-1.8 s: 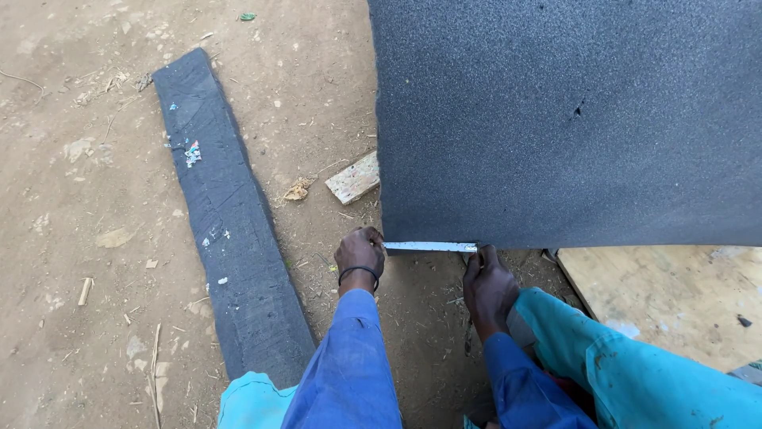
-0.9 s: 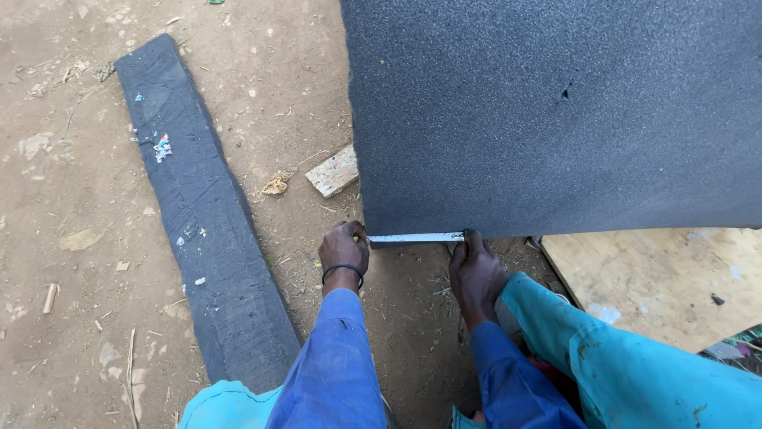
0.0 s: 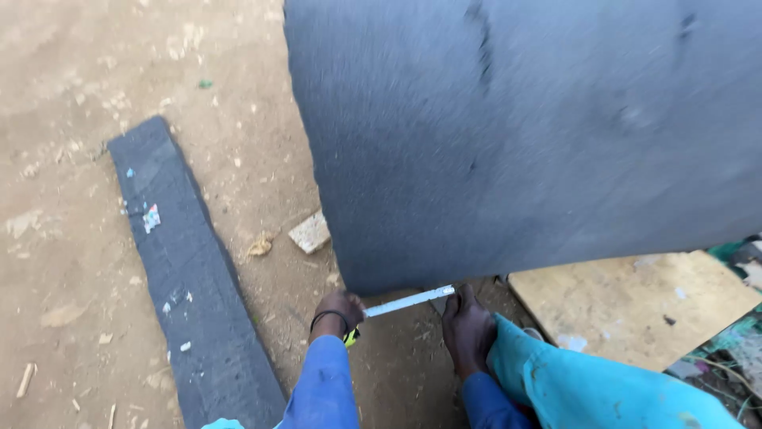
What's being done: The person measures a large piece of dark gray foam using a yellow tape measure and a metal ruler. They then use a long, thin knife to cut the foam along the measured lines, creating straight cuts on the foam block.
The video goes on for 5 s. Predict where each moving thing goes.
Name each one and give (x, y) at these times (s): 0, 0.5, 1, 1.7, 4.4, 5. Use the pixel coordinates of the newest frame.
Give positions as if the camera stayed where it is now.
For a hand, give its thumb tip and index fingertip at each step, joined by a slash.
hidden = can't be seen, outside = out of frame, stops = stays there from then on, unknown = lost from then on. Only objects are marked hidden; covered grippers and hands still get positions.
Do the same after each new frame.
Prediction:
yellow tape measure: (379, 312) (356, 275) (334, 252) (366, 252) outside outside
long thin knife: (436, 310) (533, 347) (607, 310) (593, 327) outside outside
left hand: (364, 313)/(364, 314) (345, 285)/(347, 277) (323, 261)/(319, 256) (351, 263)/(348, 256) outside outside
right hand: (454, 296)/(458, 303) (514, 243)/(526, 244) (635, 225)/(635, 222) (633, 218)/(605, 216) outside outside

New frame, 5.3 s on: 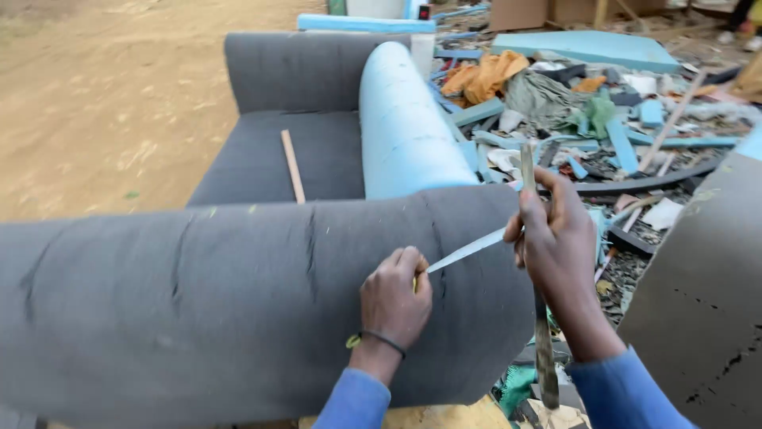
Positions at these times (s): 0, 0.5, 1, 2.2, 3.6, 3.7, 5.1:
yellow tape measure: (438, 266) (441, 346) (474, 360) (450, 333) (468, 427) (464, 424) (471, 426)
long thin knife: (537, 280) (633, 411) (501, 334) (546, 349) (453, 391) (454, 407) (460, 428)
left hand: (422, 277)/(421, 275) (436, 332)/(433, 328) (487, 328)/(483, 313) (456, 305)/(447, 298) (450, 422)/(451, 420) (444, 420)/(449, 408) (453, 421)/(459, 407)
right hand: (530, 190)/(528, 170) (639, 365)/(635, 332) (506, 363)/(501, 354) (543, 383)/(533, 379) outside/(457, 426) outside outside

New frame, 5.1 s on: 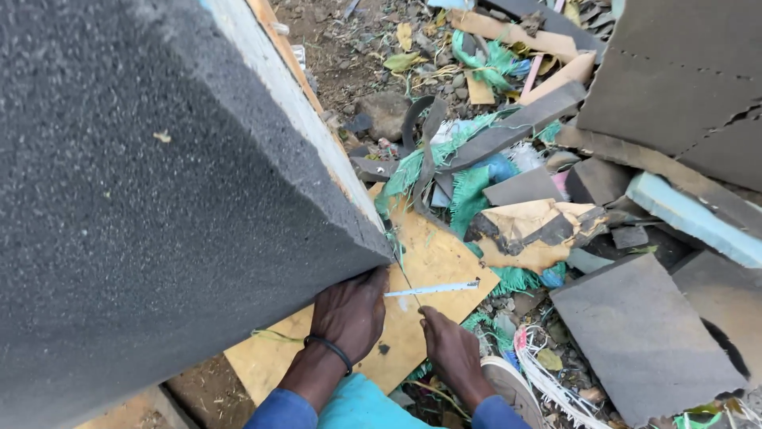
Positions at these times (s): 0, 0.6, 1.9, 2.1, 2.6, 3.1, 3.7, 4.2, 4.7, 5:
yellow tape measure: (405, 292) (420, 271) (424, 267) (425, 269) (427, 268) (426, 268) (422, 268) (425, 271) (423, 269) (428, 251)
long thin knife: (407, 281) (407, 289) (421, 307) (403, 284) hidden hidden hidden hidden (493, 248) (435, 142)
frayed green fabric strip: (423, 158) (423, 158) (423, 158) (423, 158) (423, 158) (423, 158) (423, 158) (423, 158) (423, 158) (410, 123)
straight gray foam strip: (512, 129) (512, 129) (512, 129) (512, 129) (512, 129) (512, 129) (512, 129) (512, 129) (512, 129) (502, 109)
curled gray foam strip: (425, 143) (425, 143) (425, 143) (425, 143) (425, 143) (425, 143) (425, 143) (425, 143) (425, 143) (418, 115)
left hand: (378, 298)/(385, 275) (395, 285)/(398, 272) (397, 280)/(398, 272) (398, 281)/(398, 271) (400, 278)/(398, 277) (399, 281)/(398, 274) (400, 276)/(398, 267) (400, 284)/(405, 265) (400, 283)/(403, 262) (408, 281)/(408, 270)
right hand: (423, 322)/(420, 311) (418, 320)/(418, 309) (436, 349)/(434, 333) (407, 292)/(410, 296) (405, 291)/(411, 298) (405, 284)/(405, 283) (398, 275)/(403, 279) (405, 284)/(405, 289) (518, 293)/(515, 307) (457, 150)/(459, 167)

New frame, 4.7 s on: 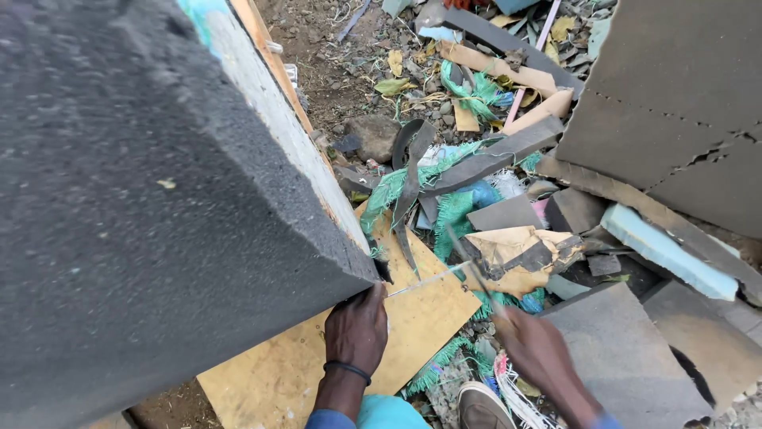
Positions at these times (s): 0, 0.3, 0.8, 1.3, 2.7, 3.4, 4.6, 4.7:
yellow tape measure: (405, 291) (410, 273) (411, 280) (404, 293) (402, 303) (412, 300) (377, 359) (370, 360)
long thin knife: (474, 272) (420, 166) outside (409, 178) (406, 181) (631, 307) hidden hidden
frayed green fabric strip: (411, 176) (396, 146) (399, 144) (411, 151) (410, 146) (404, 150) stops
white woven sack scrap: hidden hidden hidden hidden hidden (694, 300) (507, 161) (507, 161)
straight gray foam strip: (494, 157) (484, 138) (478, 171) (503, 173) (423, 111) stops
curled gray foam strip: (410, 176) (403, 139) (380, 145) (387, 153) (346, 64) stops
left hand: (382, 305)/(385, 284) (389, 303)/(390, 292) (395, 305)/(389, 282) (392, 311)/(390, 300) (389, 319)/(385, 314) (391, 315)/(388, 314) (381, 342)/(388, 337) (374, 342)/(382, 336)
right hand: (497, 318)/(494, 331) (441, 175)/(442, 191) outside/(522, 16) (429, 186)/(431, 194) (438, 206)/(444, 202) (661, 366)/(649, 367) unknown

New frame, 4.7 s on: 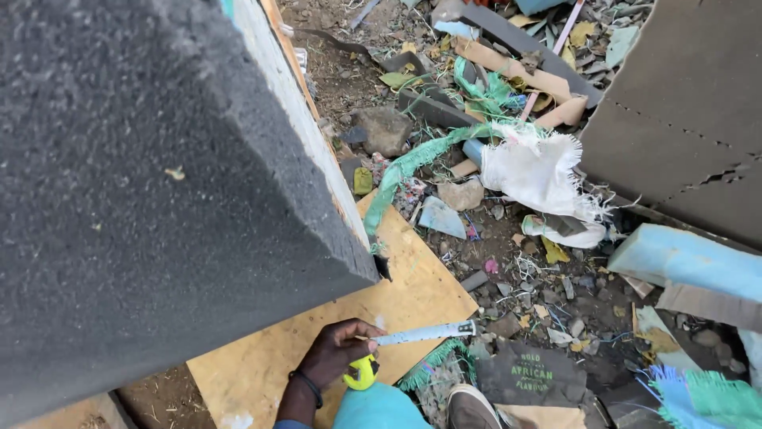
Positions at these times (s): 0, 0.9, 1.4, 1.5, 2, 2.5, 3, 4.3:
yellow tape measure: (369, 361) (413, 315) (435, 310) (433, 300) (432, 292) (432, 282) (439, 281) (328, 368)
white woven sack scrap: (538, 170) (538, 170) (538, 170) (538, 170) (480, 170) (429, 181) stops
left hand: (374, 343)/(383, 337) (401, 315)/(407, 314) (410, 310)/(417, 307) (409, 302)/(417, 301) (411, 288)/(412, 287) (413, 280)/(412, 280) (416, 281)/(416, 280) (329, 351)/(336, 351)

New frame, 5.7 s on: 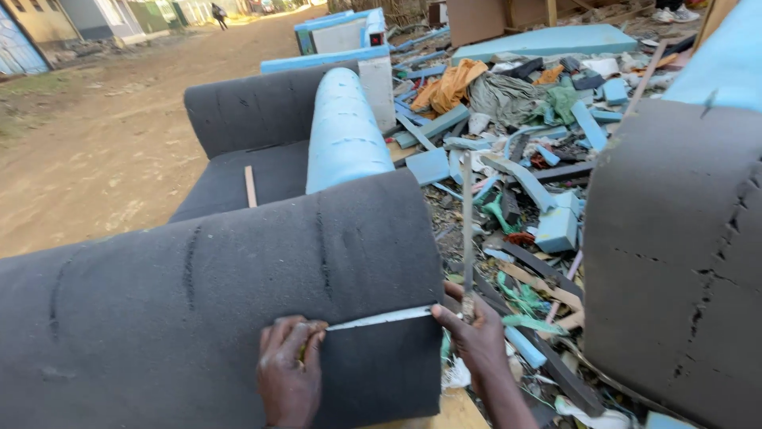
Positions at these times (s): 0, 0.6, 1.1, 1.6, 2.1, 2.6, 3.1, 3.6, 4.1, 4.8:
yellow tape measure: (337, 327) (331, 332) (336, 338) (340, 336) (351, 334) (348, 337) (350, 337) (342, 297) (343, 296) (349, 316)
long thin knife: (468, 236) (454, 230) (452, 241) (464, 240) (482, 229) (482, 227) (474, 230) (488, 180) (499, 186) (490, 197)
left hand: (318, 334)/(324, 328) (317, 335)/(317, 324) (324, 336)/(319, 333) (327, 338)/(334, 331) (336, 341)/(336, 336) (337, 340)/(336, 338) (337, 340)/(335, 341) (329, 302)/(326, 299) (327, 302)/(326, 299) (333, 322)/(335, 322)
right hand: (432, 306)/(442, 284) (436, 306)/(440, 304) (433, 314)/(439, 300) (439, 314)/(445, 307) (449, 315)/(460, 306) (450, 312)/(461, 305) (450, 308)/(458, 304) (446, 267)/(453, 262) (445, 273)/(457, 271) (450, 283)/(457, 280)

